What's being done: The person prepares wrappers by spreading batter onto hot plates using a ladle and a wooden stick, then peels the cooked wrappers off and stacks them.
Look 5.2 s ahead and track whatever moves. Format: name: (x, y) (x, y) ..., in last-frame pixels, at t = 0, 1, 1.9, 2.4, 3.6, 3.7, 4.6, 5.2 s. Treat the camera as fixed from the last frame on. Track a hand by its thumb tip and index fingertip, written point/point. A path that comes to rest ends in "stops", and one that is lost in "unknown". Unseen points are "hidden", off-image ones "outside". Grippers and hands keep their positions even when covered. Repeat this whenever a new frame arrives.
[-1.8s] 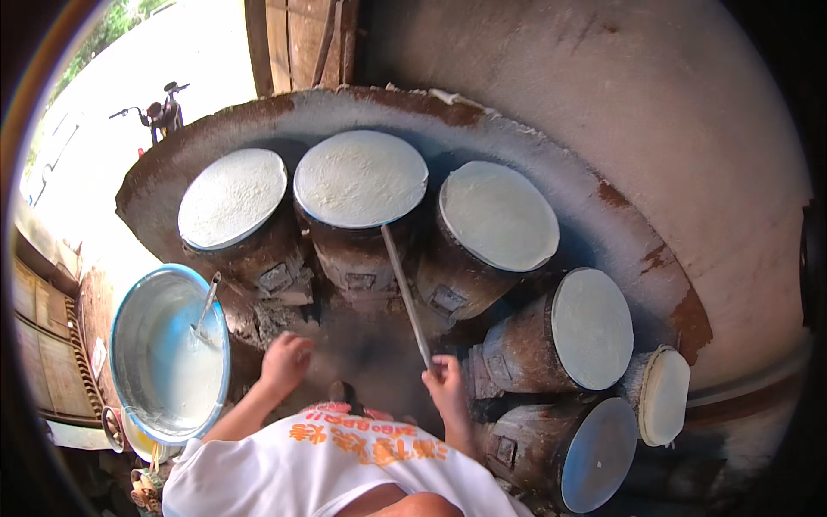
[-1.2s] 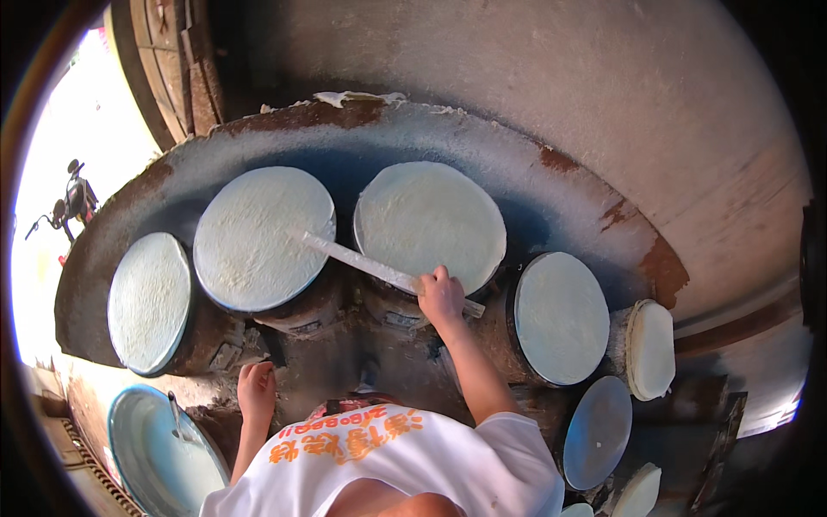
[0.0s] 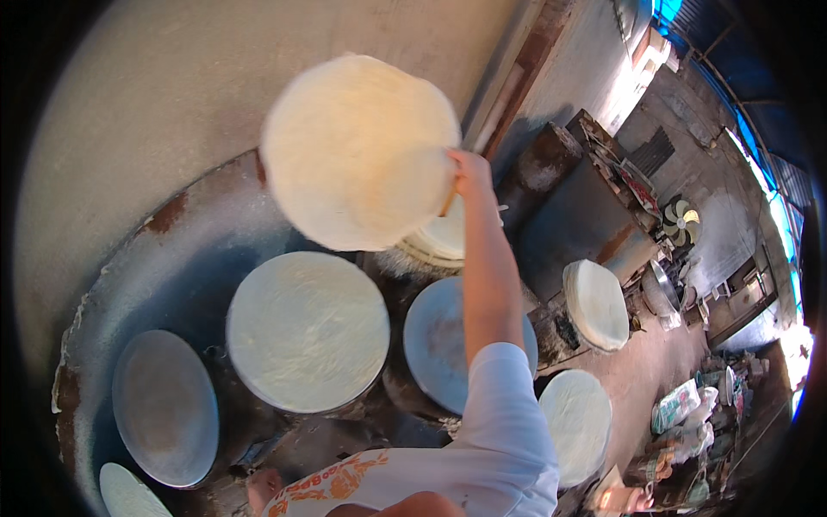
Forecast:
long flat wooden stick: (448, 200) (497, 203) (352, 394) outside hidden hidden hidden hidden
thin round wrapper: (359, 153) (420, 223) (429, 213) stops
left hand: (275, 479)/(274, 475) (317, 450)/(314, 447) (320, 471)/(316, 465) unknown
right hand: (449, 150)/(451, 149) (481, 225)/(488, 226) (474, 205)/(478, 209) outside unknown

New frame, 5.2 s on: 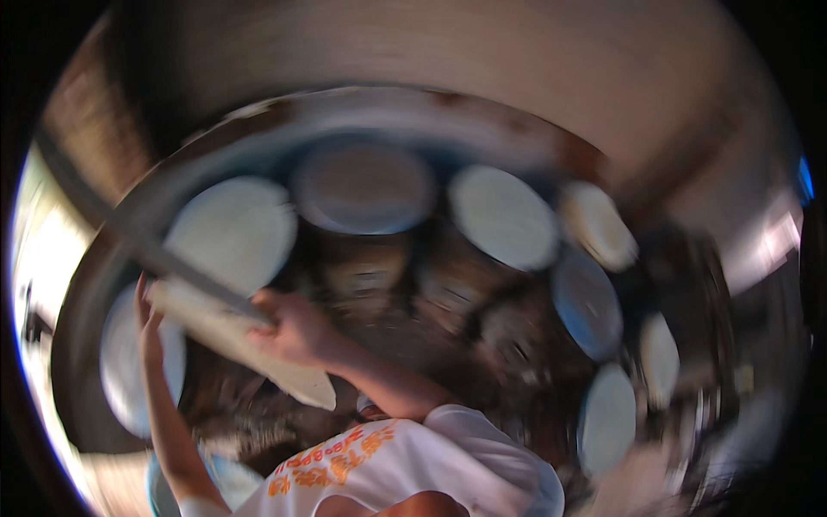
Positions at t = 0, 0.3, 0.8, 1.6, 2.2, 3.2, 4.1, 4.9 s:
long flat wooden stick: (162, 258) (535, 239) (700, 239) (638, 247) (367, 287) (220, 469) (214, 490) (201, 508)
metal ladle: (215, 464) (215, 464) (215, 464) (215, 464) (215, 464) (242, 504) outside outside
thin round wrapper: (239, 339) (450, 324) (655, 216) (604, 227) hidden hidden hidden hidden
left hand: (160, 308)/(146, 277) (380, 245)/(387, 222) (644, 197)/(648, 195) (515, 264)/(519, 257) (254, 446)/(232, 450) (249, 503)/(241, 500) outside outside
right hand: (253, 332)/(258, 315) (527, 325)/(537, 313) (673, 258)/(676, 259) (618, 265)/(617, 263) (424, 347)/(413, 344) (238, 456)/(232, 455) (233, 483)/(215, 479) (229, 501)/(212, 499)

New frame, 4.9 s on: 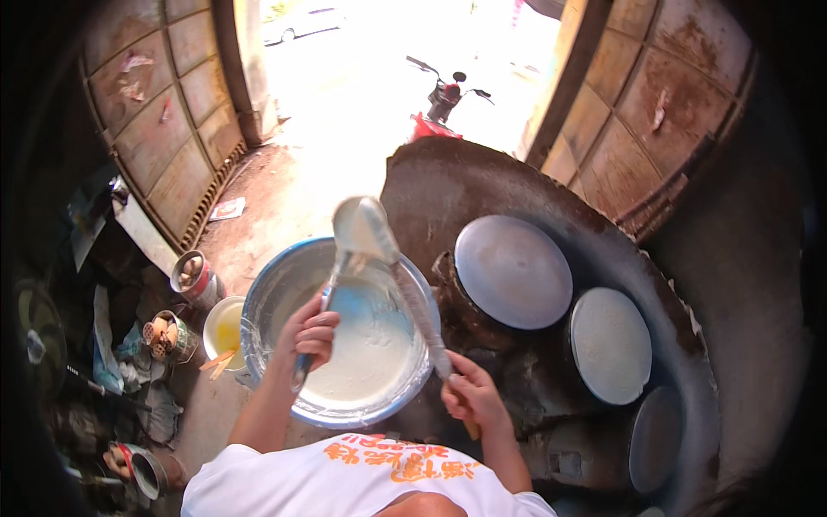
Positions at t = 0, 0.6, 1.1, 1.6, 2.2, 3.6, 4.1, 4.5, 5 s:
long flat wooden stick: (428, 336) (612, 376) (633, 504) (639, 486) (654, 476) (664, 437) (669, 435) (659, 434) (661, 433)
metal ladle: (331, 287) (614, 349) (689, 467) (672, 446) (682, 422) (684, 421) (685, 418) (660, 418) (651, 421)
left hand: (317, 293)/(311, 316) (593, 353)/(576, 370) (678, 457)/(678, 462) (654, 436)/(664, 443) (667, 420)/(678, 421) (671, 424)/(676, 427) (675, 431)/(678, 419) (651, 442)/(652, 419) (642, 444)/(642, 420)
right hand: (452, 376)/(441, 352) (585, 417)/(595, 401) (606, 508)/(616, 508) (612, 492)/(624, 493) (624, 486)/(636, 483) (651, 474)/(658, 463) (658, 470)/(663, 461) stops

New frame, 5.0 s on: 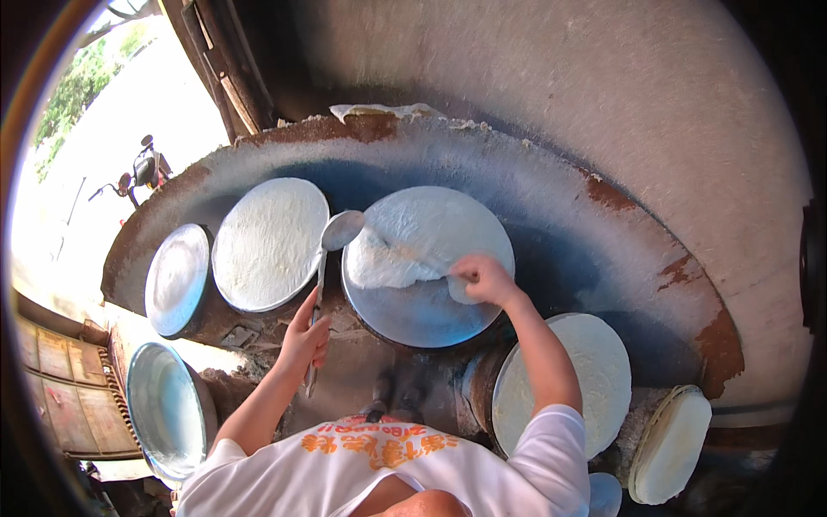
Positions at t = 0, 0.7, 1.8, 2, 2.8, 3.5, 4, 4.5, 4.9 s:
long flat wooden stick: (416, 256) (439, 307) (379, 353) (439, 336) (482, 342) (434, 357) (412, 313) (214, 305) (206, 286)
metal ladle: (320, 287) (347, 317) (242, 295) (275, 300) (423, 389) (391, 321) (236, 307) (147, 281) (176, 285)
left hand: (326, 324)/(315, 294) (343, 349)/(342, 315) (234, 309)/(245, 290) (261, 319)/(281, 292) (265, 465)/(383, 412) (402, 319)/(391, 326) (227, 303)/(215, 332) (147, 277)/(142, 293) (179, 285)/(182, 270)
right hand: (472, 292)/(458, 277) (487, 351)/(477, 336) (368, 381)/(375, 372) (426, 369)/(436, 357) (465, 374)/(478, 362) (424, 385)/(432, 375) (430, 363)/(440, 349) (224, 343)/(223, 324) (211, 312)/(210, 295)

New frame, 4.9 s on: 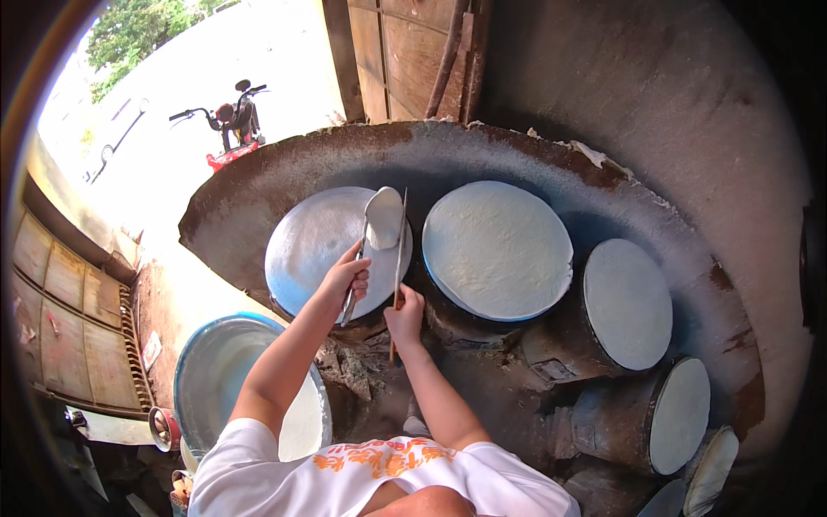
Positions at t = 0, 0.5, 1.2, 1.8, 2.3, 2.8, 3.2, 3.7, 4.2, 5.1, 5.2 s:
long flat wooden stick: (398, 269) (404, 230) (398, 215) (337, 217) (320, 225) (300, 245) (313, 259) (384, 240) (294, 298) (386, 329) (388, 321)
metal ladle: (360, 256) (329, 214) (282, 257) (288, 252) (273, 261) (242, 279) (250, 309) (291, 323) (244, 316) (234, 344) (236, 342)
left hand: (374, 259)/(369, 239) (331, 252)/(329, 224) (278, 265)/(276, 286) (287, 271)/(295, 293) (281, 288)/(288, 291) (267, 298)/(245, 287) (277, 323)/(252, 314) (317, 341)/(292, 328) (267, 357)/(244, 326) (250, 381)/(232, 341) (255, 379)/(237, 339)
right hand: (395, 302)/(402, 282) (416, 288)/(411, 271) (418, 259)/(410, 244) (378, 256)/(366, 243) (373, 241)/(361, 238) (359, 240)/(352, 241) (380, 248)/(369, 247) (414, 263)/(400, 254) (325, 335)/(322, 319) (399, 361)/(397, 348) (402, 352)/(400, 339)

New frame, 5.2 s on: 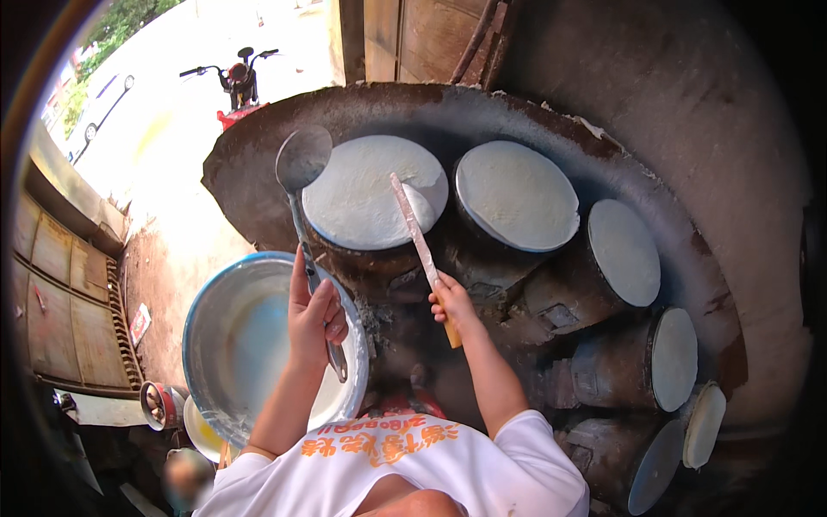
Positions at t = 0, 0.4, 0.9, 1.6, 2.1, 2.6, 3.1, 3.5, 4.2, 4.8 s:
long flat wooden stick: (423, 253) (414, 263) (443, 215) (405, 231) (478, 299) outside (633, 510) (642, 500) (655, 492) (661, 478)
metal ladle: (305, 248) (359, 191) (408, 176) (398, 228) (557, 256) (667, 497) (662, 490) (669, 477) (680, 457) (732, 483)
left hand: (326, 284)/(301, 248) (388, 236)/(360, 205) (414, 193)/(399, 175) (395, 221)/(394, 236) (533, 272)/(538, 294) (669, 489)/(664, 489) (663, 488)/(662, 486) (670, 481)/(668, 481) (668, 449)/(678, 453) (725, 480)/(724, 487)
right hand: (436, 281)/(432, 271) (451, 275)/(443, 265) (462, 249)/(462, 234) (426, 264)/(421, 252) (482, 358)/(489, 340) (598, 516)/(605, 516) (612, 503)/(620, 508) (622, 496)/(629, 498) (631, 496)/(638, 495) (640, 490)/(647, 485)

